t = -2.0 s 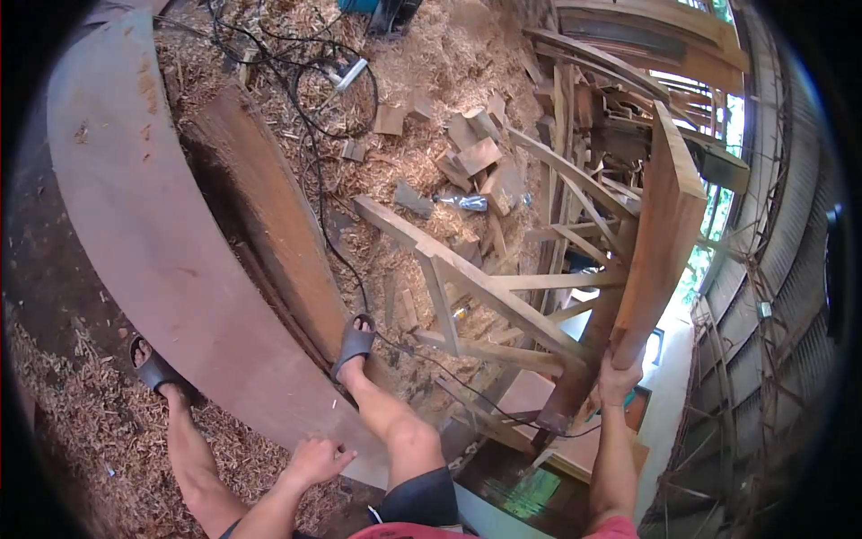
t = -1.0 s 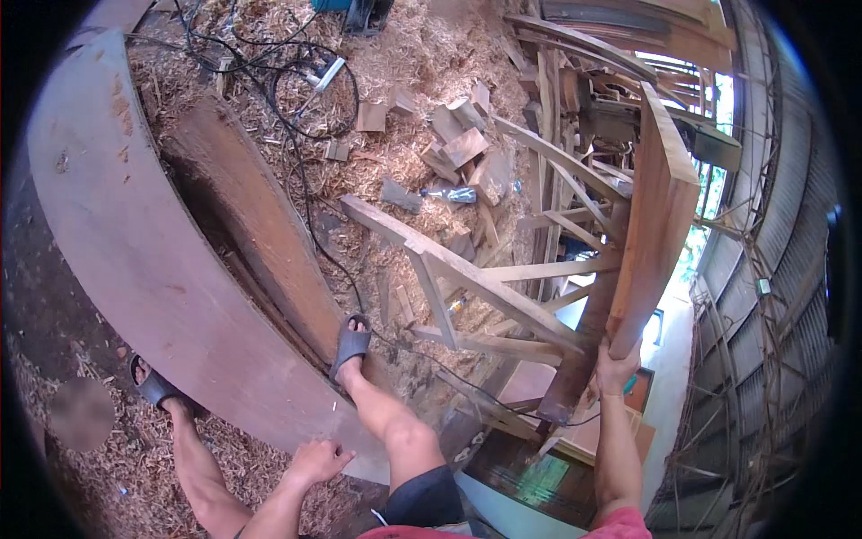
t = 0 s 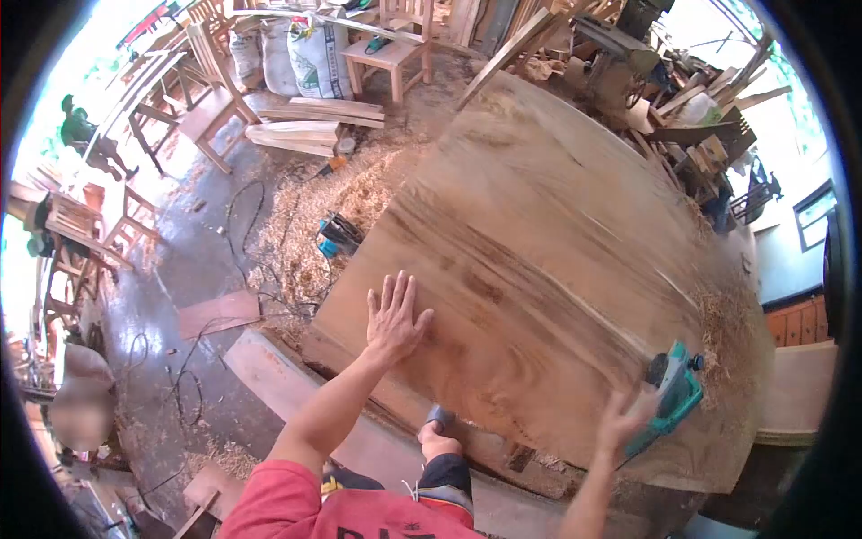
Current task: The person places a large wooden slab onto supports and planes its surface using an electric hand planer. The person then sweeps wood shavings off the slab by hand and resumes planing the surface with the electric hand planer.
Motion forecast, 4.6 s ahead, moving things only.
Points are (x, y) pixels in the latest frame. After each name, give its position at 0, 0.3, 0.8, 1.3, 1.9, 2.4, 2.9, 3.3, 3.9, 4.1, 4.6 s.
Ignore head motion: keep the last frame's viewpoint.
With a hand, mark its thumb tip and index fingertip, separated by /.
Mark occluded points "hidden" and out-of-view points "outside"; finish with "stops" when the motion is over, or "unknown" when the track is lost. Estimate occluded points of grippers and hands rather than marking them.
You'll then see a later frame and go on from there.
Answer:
teal electric hand planer: (663, 402) (658, 399) (632, 415) (410, 378) (382, 228) (370, 217) (369, 230) (427, 152) (321, 437) (315, 494) (348, 329)
left hand: (430, 315)/(410, 279) (434, 309)/(411, 273) (433, 311)/(411, 274) (327, 268)/(328, 253) (300, 332)/(316, 336) (287, 299)/(294, 305) (297, 304)/(303, 310) (318, 285)/(325, 289) (412, 188)/(413, 194) (411, 187)/(412, 196) (367, 222)/(367, 230)
right hand: (621, 396)/(647, 386) (671, 404)/(679, 406) (665, 401)/(658, 407) (395, 409)/(408, 400) (364, 223)/(378, 225) (372, 202)/(367, 216) (354, 227)/(351, 240) (437, 105)/(430, 129) (285, 443)/(316, 458) (284, 501)/(312, 518) (303, 339)/(323, 339)

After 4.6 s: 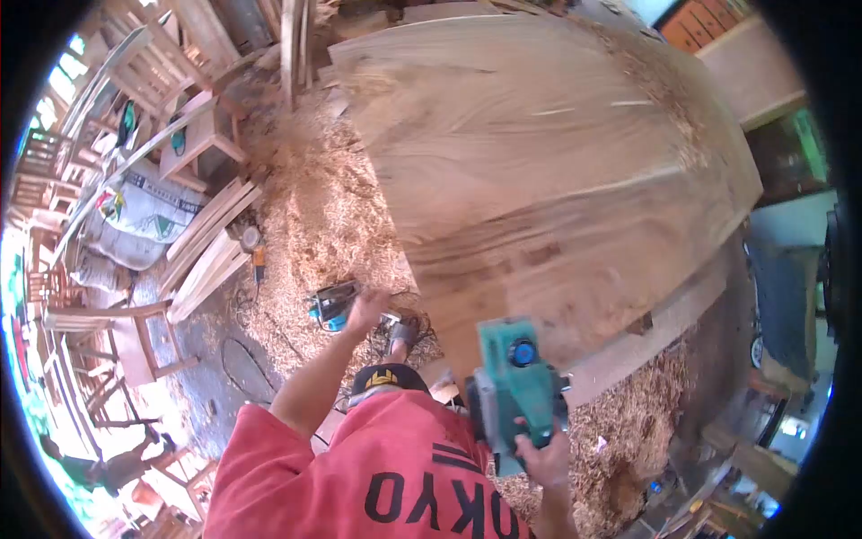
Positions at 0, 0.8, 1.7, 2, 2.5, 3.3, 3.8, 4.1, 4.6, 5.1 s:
teal electric hand planer: (519, 393) (367, 146) (405, 219) (368, 146) (332, 67) (356, 125) (360, 118) (381, 94) (420, 102) (282, 81)
left hand: (383, 293)/(387, 297) (382, 344)/(382, 347) (411, 185)/(395, 178) (336, 107)/(342, 108) (364, 290)/(366, 294) (335, 342)/(336, 348) (264, 321)/(268, 325) (246, 164)/(249, 165) (370, 56)/(382, 48) (394, 55)/(420, 51)
right hand: (519, 438)/(527, 421) (367, 148)/(376, 148) (414, 243)/(420, 254) (374, 146)/(378, 163) (329, 27)/(334, 48) (353, 118)/(361, 117) (355, 114)/(363, 116) (381, 105)/(390, 104) (416, 106)/(425, 111) (264, 83)/(266, 89)

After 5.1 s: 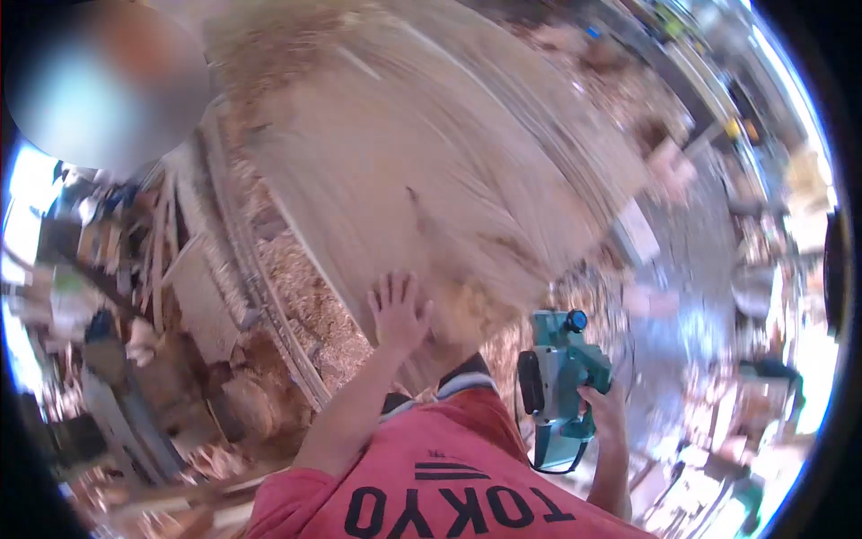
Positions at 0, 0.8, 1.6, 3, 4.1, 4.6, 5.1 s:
teal electric hand planer: (563, 381) (515, 427) (454, 355) (521, 303) (523, 300) (435, 381) (536, 294)
left hand: (428, 304)/(412, 275) (459, 248)/(466, 216) (480, 230)/(489, 204) (493, 236)/(498, 211) (490, 224)/(497, 195) stops
right hand: (583, 390)/(584, 385) (509, 451)/(518, 443) (421, 374)/(433, 380) (544, 289)/(531, 299) (539, 300)/(520, 306) (410, 418)/(402, 416) (555, 286)/(543, 295)

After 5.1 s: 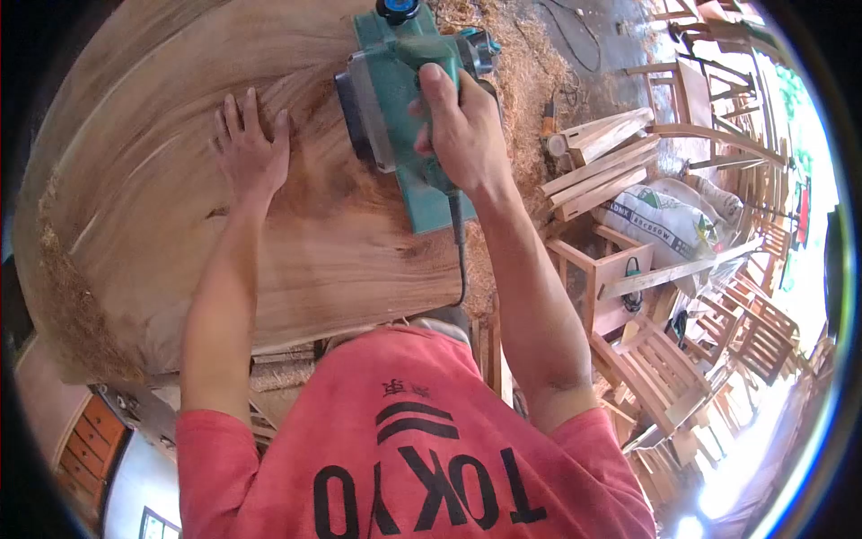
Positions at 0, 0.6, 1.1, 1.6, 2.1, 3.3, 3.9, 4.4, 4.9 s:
teal electric hand planer: (414, 110) (467, 313) (440, 214) (429, 316) (319, 152) (259, 183) (338, 188) (396, 228) (384, 182)
left hand: (281, 114)/(248, 90) (481, 298)/(460, 274) (447, 153)/(447, 114) (415, 313)/(411, 270) (272, 97)/(263, 76) (162, 175)/(140, 173) (212, 139)/(178, 142) (214, 138)/(178, 139) (218, 136)/(183, 135)
right hand: (417, 76)/(421, 94) (466, 374)/(479, 363) (437, 248)/(453, 229) (431, 379)/(442, 359) (305, 154)/(335, 133) (248, 166)/(280, 173) (356, 205)/(366, 207) (432, 269)/(429, 267) (425, 218)/(418, 236)

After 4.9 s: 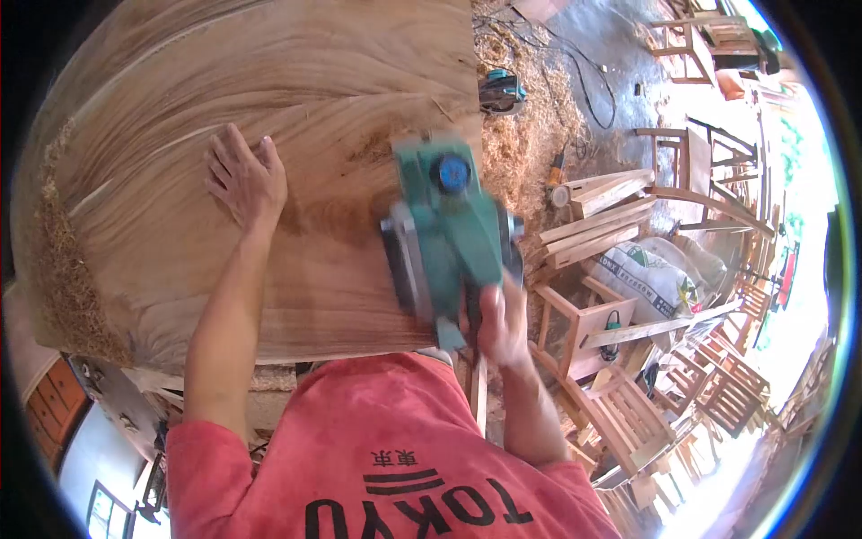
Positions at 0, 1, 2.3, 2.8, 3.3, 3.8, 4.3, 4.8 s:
teal electric hand planer: (450, 239) (479, 309) (499, 405) (481, 290) (468, 295) (461, 294) (466, 296) (482, 330)
left hand: (266, 139)/(227, 126) (499, 292)/(488, 260) (469, 232)/(464, 182) (466, 227)/(467, 184) (468, 211)/(449, 178) (477, 234)/(468, 190) (460, 209)/(462, 177) (466, 179)/(472, 130)
right hand: (490, 282)/(467, 289) (480, 365)/(492, 353) (524, 428)/(512, 421) (501, 305)/(494, 299) (494, 300)/(489, 293) (489, 296)/(488, 291) (494, 299)/(488, 294) (510, 336)/(502, 334)

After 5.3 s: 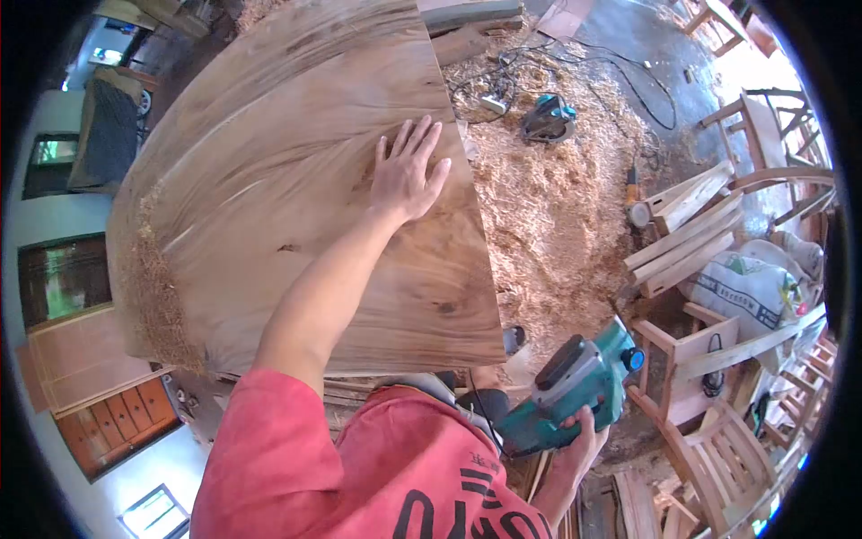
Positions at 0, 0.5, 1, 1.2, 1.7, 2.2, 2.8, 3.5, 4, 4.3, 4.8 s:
teal electric hand planer: (570, 393) (557, 384) (651, 268) (673, 221) (537, 124) (473, 145) (462, 211) (448, 167) (449, 238) (433, 111) (463, 269)
left hand: (447, 162)/(436, 124) (437, 158)/(428, 123) (412, 163)/(385, 141) (405, 246)/(369, 233) (426, 359)/(428, 365) (432, 372)/(446, 369) (453, 310)/(471, 312) (455, 191)/(458, 217) (457, 282)/(443, 311) (435, 118)/(435, 149) (479, 297)/(472, 322)
right hand: (584, 409)/(599, 396) (568, 438)/(577, 425) (672, 274)/(674, 251) (697, 227)/(691, 205) (611, 126)/(593, 115) (506, 76)/(485, 81) (478, 156)/(460, 168) (464, 96)/(448, 110) (478, 193)/(454, 218) (444, 41)/(429, 54) (489, 205)/(465, 221)

